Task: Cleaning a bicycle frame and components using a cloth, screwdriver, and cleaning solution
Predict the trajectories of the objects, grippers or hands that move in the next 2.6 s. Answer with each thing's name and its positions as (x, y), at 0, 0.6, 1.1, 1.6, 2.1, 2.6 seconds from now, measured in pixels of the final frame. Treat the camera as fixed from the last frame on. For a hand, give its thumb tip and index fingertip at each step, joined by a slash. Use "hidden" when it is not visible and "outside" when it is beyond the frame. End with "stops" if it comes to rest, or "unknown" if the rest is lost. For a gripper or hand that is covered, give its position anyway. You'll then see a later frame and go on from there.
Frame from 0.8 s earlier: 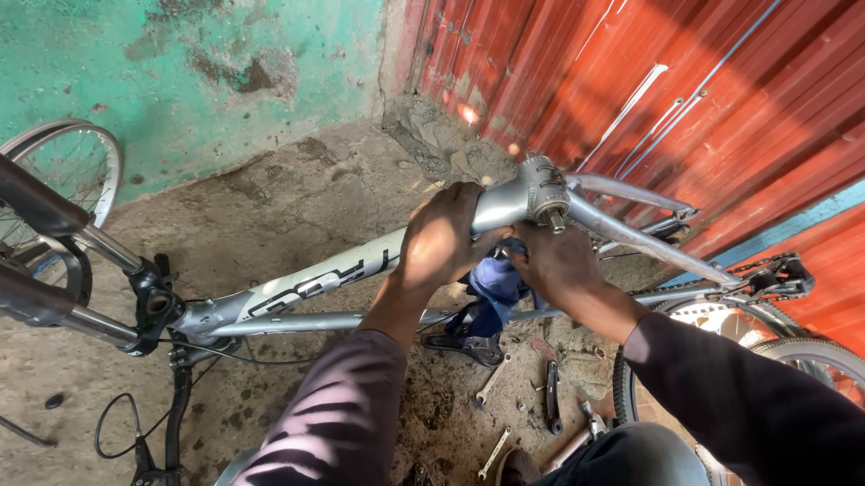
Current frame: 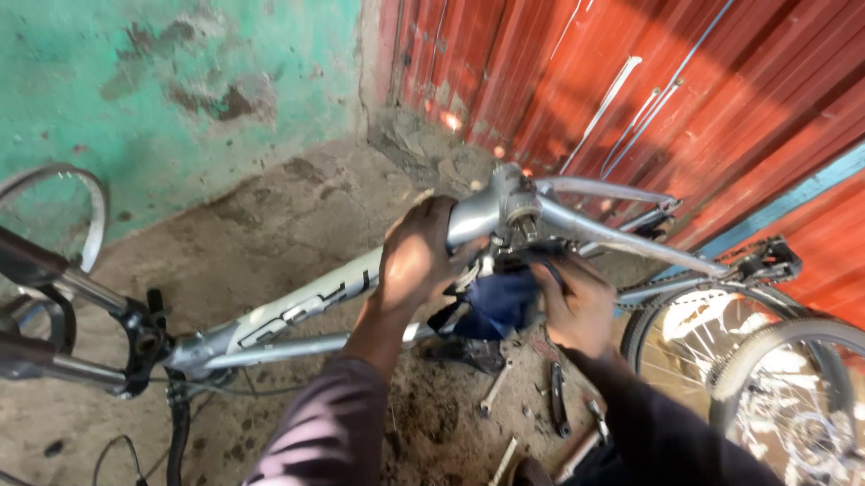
right hand: (536, 263)/(529, 265) (534, 280)/(531, 278) (513, 252)/(509, 242) (514, 250)/(507, 253) (504, 263)/(502, 253) (524, 254)/(516, 248)

